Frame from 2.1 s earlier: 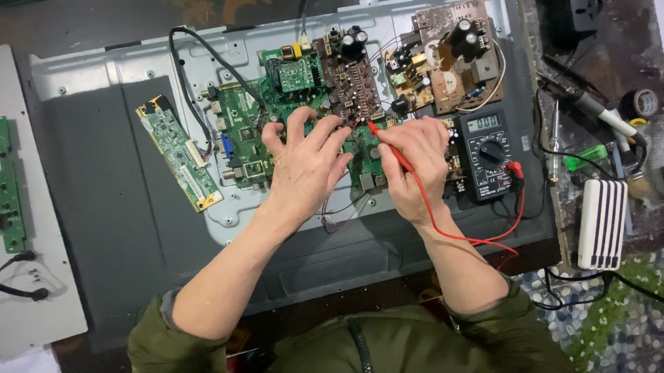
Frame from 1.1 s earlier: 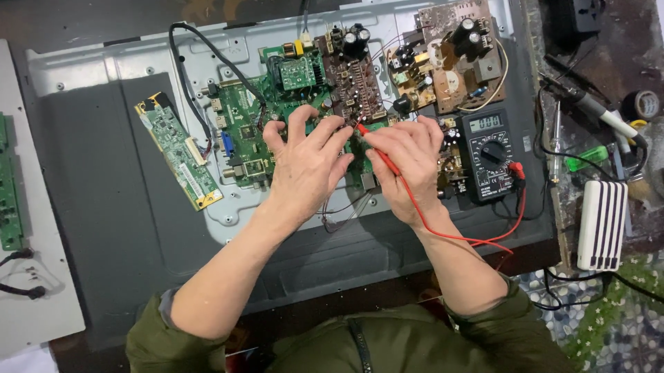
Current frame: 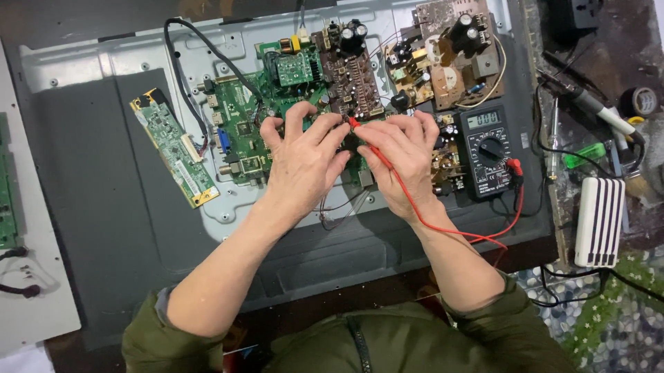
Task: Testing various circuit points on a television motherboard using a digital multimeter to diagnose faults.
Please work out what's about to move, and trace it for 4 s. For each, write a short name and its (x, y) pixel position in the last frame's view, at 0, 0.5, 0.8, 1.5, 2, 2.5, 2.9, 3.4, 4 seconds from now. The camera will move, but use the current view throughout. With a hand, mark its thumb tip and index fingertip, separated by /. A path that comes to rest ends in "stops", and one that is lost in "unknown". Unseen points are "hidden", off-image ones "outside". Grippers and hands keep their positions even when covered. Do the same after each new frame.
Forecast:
red multimeter test probe: (371, 145) (371, 145) (371, 145) (369, 143) (368, 143) (377, 148) (386, 150) (380, 147) (390, 146)
right hand: (360, 145)/(356, 130) (359, 147)/(355, 129) (359, 144)/(355, 129) (358, 145)/(354, 127) (358, 145)/(354, 127) (370, 145)/(361, 134) (379, 144)/(370, 136) (372, 144)/(364, 133) (382, 142)/(374, 132)

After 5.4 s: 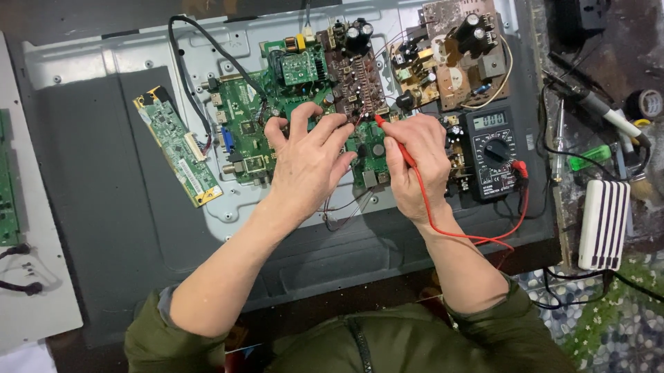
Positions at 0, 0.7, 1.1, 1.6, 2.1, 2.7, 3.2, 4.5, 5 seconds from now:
red multimeter test probe: (396, 142) (399, 142) (399, 142) (399, 142) (398, 142) (396, 142) (398, 158) (396, 165) (402, 171)
left hand: (351, 152)/(346, 129) (351, 153)/(346, 129) (351, 152)/(346, 129) (351, 152)/(346, 130) (351, 152)/(347, 129) (351, 152)/(346, 128) (346, 136)/(341, 130) (324, 155)/(318, 158) (340, 175)/(329, 178)
right hand: (392, 136)/(384, 125) (394, 138)/(386, 127) (395, 138)/(385, 127) (394, 136)/(385, 126) (394, 136)/(385, 126) (390, 136)/(382, 126) (394, 146)/(386, 149) (394, 154)/(387, 160) (411, 147)/(393, 167)

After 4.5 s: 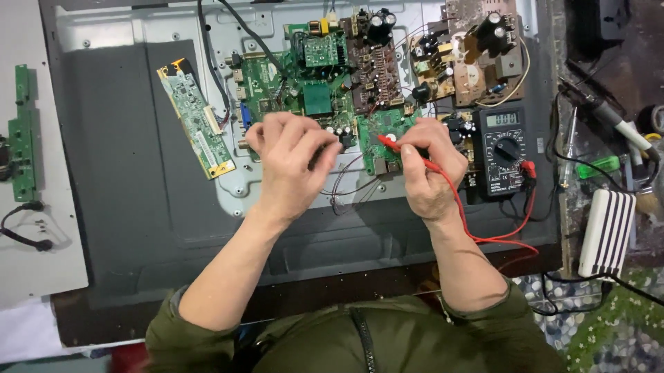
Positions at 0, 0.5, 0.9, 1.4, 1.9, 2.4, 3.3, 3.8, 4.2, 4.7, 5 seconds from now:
left hand: (338, 138)/(332, 141) (351, 161)/(340, 162) (351, 158)/(340, 164) stops
right hand: (406, 143)/(399, 149) (424, 136)/(405, 156) (421, 135)/(404, 156) (403, 137)/(398, 156) (399, 139)/(396, 157) (403, 138)/(397, 157) (402, 137)/(399, 158) (399, 139)/(397, 160) stops

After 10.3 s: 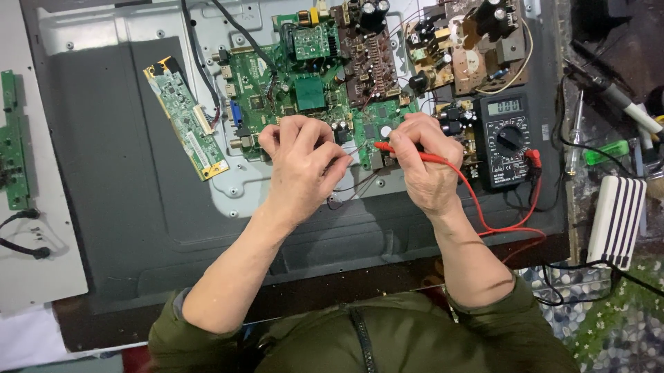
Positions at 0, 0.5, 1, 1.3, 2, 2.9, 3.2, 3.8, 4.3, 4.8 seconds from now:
right hand: (395, 129)/(398, 153) (396, 129)/(397, 150) (395, 128)/(397, 151) (392, 131)/(396, 154) (395, 128)/(398, 150) (397, 127)/(399, 150) (396, 128)/(398, 149) (395, 130)/(394, 147) (384, 137)/(389, 145) (389, 138)/(393, 141)

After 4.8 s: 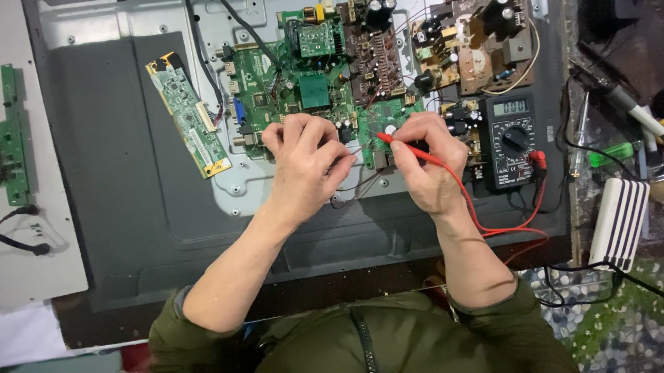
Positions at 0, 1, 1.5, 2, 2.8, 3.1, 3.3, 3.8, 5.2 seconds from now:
left hand: (350, 150)/(340, 160) (351, 150)/(341, 159) (351, 150)/(341, 159) (351, 150)/(341, 159) (351, 150)/(340, 159) (350, 150)/(340, 160) (352, 150)/(340, 160) (319, 125)/(313, 129) (340, 163)/(327, 164)
right hand: (394, 138)/(397, 141) (395, 138)/(397, 143) (398, 137)/(400, 142) (400, 137)/(401, 145) (397, 139)/(399, 146) (398, 138)/(400, 148) (398, 138)/(400, 146) (403, 133)/(405, 132) (405, 124)/(403, 145)

